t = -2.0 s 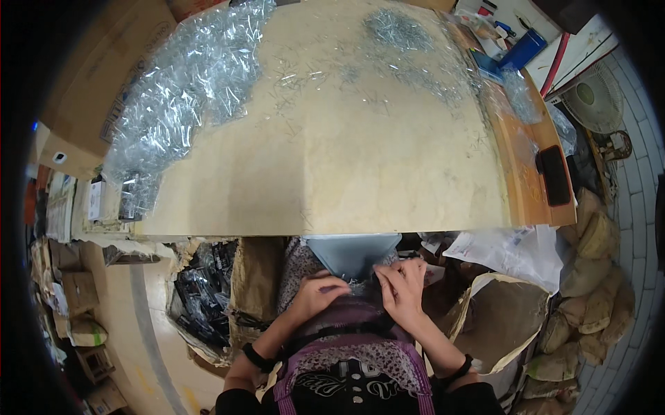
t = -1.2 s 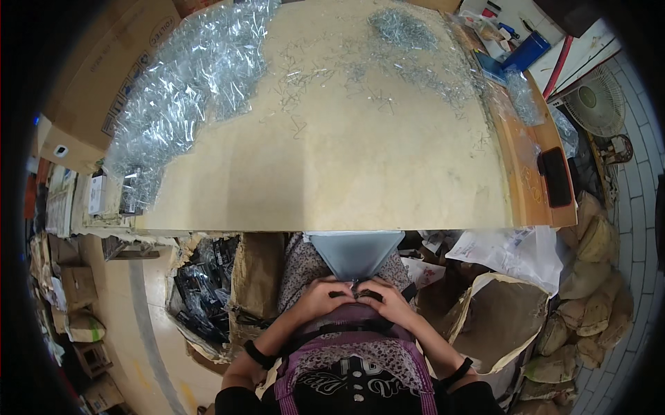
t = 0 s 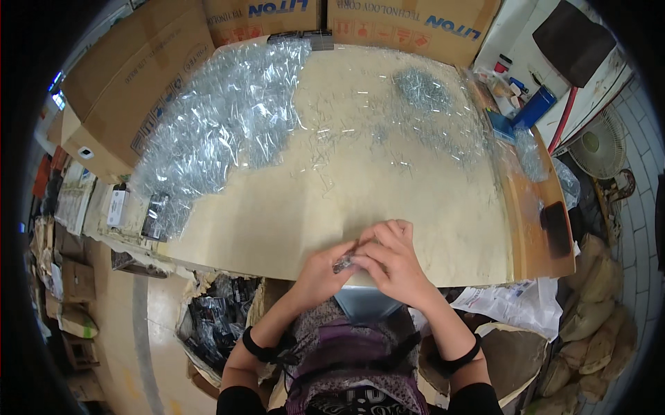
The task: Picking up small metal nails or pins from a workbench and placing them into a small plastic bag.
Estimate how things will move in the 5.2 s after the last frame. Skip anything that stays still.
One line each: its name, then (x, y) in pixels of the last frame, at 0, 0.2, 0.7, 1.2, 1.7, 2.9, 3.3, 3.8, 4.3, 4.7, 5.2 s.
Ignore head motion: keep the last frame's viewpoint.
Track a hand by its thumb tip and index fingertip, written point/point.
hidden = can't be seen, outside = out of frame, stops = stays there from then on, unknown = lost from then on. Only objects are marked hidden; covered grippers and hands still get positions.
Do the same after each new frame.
small clear plastic bag of nails: (345, 262) (344, 250) (319, 231) (170, 217) (177, 217) (172, 223) stops
small clear plastic bag of nails: hidden hidden hidden hidden (536, 207) (356, 324) (364, 333) (366, 334) (367, 335) (368, 335) (373, 334)
bunch of small metal nails: (436, 140) (436, 140) (427, 142) (404, 219) (404, 219) (404, 219) (404, 219) (388, 230) (378, 239) (369, 256) (378, 324)
left hand: (358, 267)/(359, 248) (348, 258)/(344, 230) (317, 241)/(300, 208) (179, 217)/(157, 210) (190, 218)/(165, 213) (349, 332)/(344, 326) (344, 333)/(342, 329) (354, 334)/(356, 327) (357, 334)/(358, 328) (360, 339)/(360, 332) (360, 342)/(360, 338)
right hand: (360, 258)/(358, 243) (364, 198)/(366, 178) (393, 157)/(399, 142) (456, 213)/(449, 189) (531, 216)/(534, 208) (371, 326)/(378, 323) (382, 318)/(392, 312) (396, 239)/(397, 217) (353, 261)/(359, 226) (346, 276)/(355, 249) (397, 314)/(391, 301)

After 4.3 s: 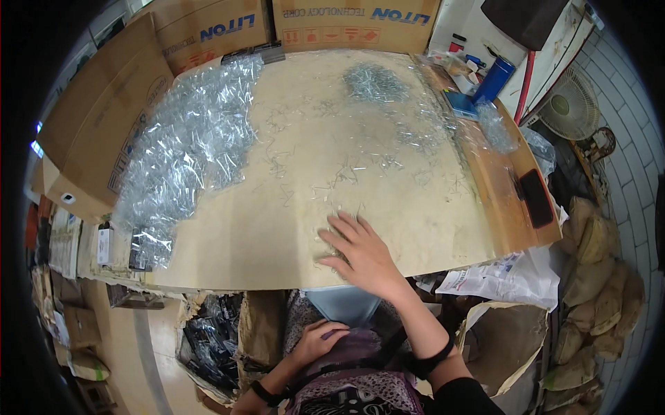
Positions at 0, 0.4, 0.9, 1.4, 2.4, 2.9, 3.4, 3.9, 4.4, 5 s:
small clear plastic bag of nails: (355, 333) (356, 333) (361, 332) (363, 329) (333, 310) (281, 238) (205, 244) (170, 254) stops
small clear plastic bag: hidden hidden hidden hidden hidden hidden hidden (505, 187) (356, 309) (349, 335)
bunch of small metal nails: (344, 238) (339, 255) (359, 321) (361, 325) (333, 310) (282, 238) (205, 244) (170, 254) stops
bunch of small metal nails: (407, 148) (407, 148) (407, 148) (407, 148) (407, 148) (372, 166) (371, 207) stops
left hand: (345, 334)/(345, 328) (349, 338)/(347, 331) (349, 341)/(348, 337) (347, 335)/(347, 331) (338, 320)/(341, 292) (288, 244)/(270, 214) (207, 243)/(187, 226) (192, 250)/(169, 239) (346, 305)/(349, 302) (339, 340)/(332, 338)
right hand: (323, 263)/(324, 227) (319, 278)/(322, 251) (377, 309)/(367, 296) (375, 317)/(369, 305) (363, 315)/(338, 309) (366, 182)/(364, 160) (476, 178)/(478, 166) (505, 194)/(503, 189) (365, 305)/(364, 299) (360, 335)/(366, 332)

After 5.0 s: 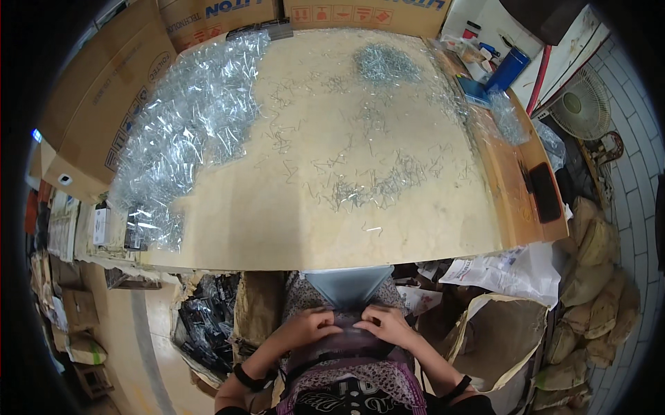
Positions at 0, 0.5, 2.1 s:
bunch of small metal nails: (378, 187) (371, 188) (350, 289)
left hand: (338, 326)/(330, 323) (337, 319)/(340, 316) (344, 325)/(344, 321)
right hand: (360, 321)/(365, 318) (362, 210)/(365, 195) (325, 295)/(333, 239)

